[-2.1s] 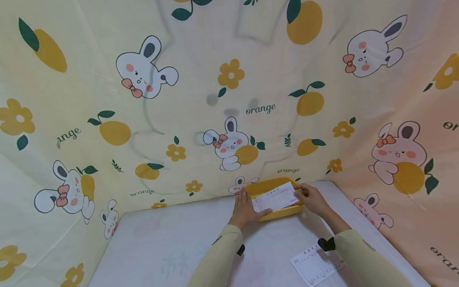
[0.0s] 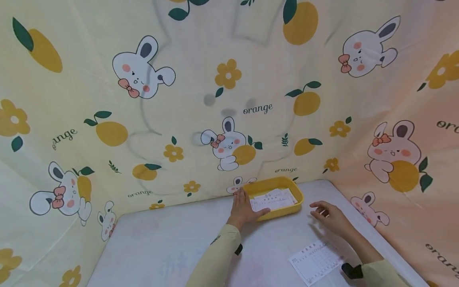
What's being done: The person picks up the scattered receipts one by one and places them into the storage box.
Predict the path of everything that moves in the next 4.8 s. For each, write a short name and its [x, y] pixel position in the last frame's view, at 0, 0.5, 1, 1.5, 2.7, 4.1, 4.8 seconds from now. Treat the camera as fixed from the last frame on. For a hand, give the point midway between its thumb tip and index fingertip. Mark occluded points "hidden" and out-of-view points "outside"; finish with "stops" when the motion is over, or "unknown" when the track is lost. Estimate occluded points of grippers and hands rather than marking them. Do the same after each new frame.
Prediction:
white paper receipt: [316, 262] [316, 262] [316, 262] [316, 262] [315, 261] [314, 259] [306, 232]
right hand: [315, 210] [320, 221] [325, 230] [330, 241] [329, 245] [325, 230] [327, 211]

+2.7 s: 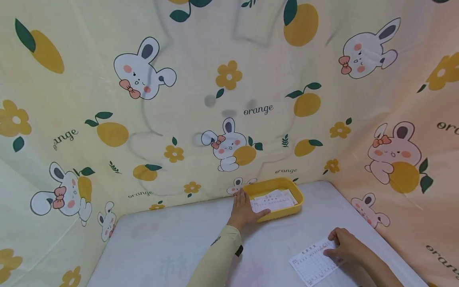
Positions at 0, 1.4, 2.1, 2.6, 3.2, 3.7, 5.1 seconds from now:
white paper receipt: [316, 262] [314, 260] [306, 233] [306, 208] [293, 193] [283, 194] [270, 200]
right hand: [329, 246] [326, 231] [328, 212] [330, 194] [317, 181] [305, 182] [288, 187]

